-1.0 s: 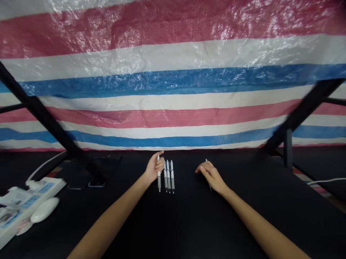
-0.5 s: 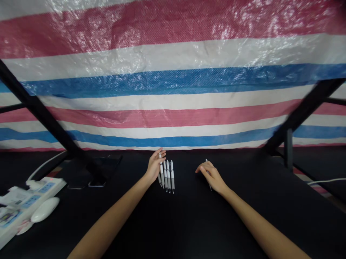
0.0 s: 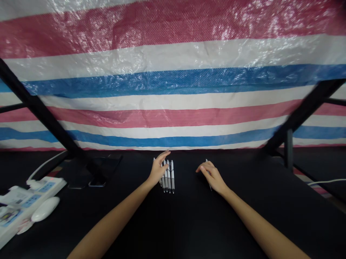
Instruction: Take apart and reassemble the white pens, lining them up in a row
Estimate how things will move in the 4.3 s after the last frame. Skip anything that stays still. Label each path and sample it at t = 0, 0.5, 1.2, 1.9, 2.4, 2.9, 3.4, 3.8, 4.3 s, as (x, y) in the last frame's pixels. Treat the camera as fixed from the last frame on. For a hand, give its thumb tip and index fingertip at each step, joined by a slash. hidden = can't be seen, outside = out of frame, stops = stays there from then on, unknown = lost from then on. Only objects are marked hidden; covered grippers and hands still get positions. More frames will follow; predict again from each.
white pen barrel: (207, 161) (208, 167) (195, 162) (183, 168) (179, 164) (181, 165) stops
gray pen grip with refill: (210, 186) (211, 185) (206, 172) (196, 173) (193, 169) (196, 167) stops
left hand: (168, 166)/(170, 152) (165, 158)/(171, 154) (163, 154)/(166, 153) (176, 166)/(177, 164) (171, 159)/(170, 164) (173, 161)/(173, 161) (177, 165)/(175, 168) (178, 168)/(176, 164) (175, 164)/(174, 167)
right hand: (200, 166)/(197, 173) (200, 167)/(203, 167) (201, 170)/(200, 165) (193, 173)/(191, 170) (195, 171)/(194, 169) (198, 167)/(196, 166) stops

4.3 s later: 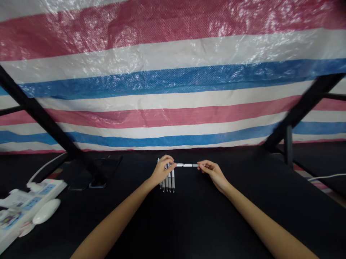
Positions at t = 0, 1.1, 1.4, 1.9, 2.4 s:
white pen barrel: (182, 165) (182, 165) (181, 165) (178, 165) (170, 160)
left hand: (175, 164)/(174, 166) (176, 164)/(174, 167) (174, 161)/(173, 169) (170, 157)/(167, 170) (162, 152)/(165, 161)
right hand: (199, 165)/(197, 164) (199, 165)/(197, 164) (198, 167)/(196, 165) (197, 168)/(197, 165) (204, 161)/(203, 161)

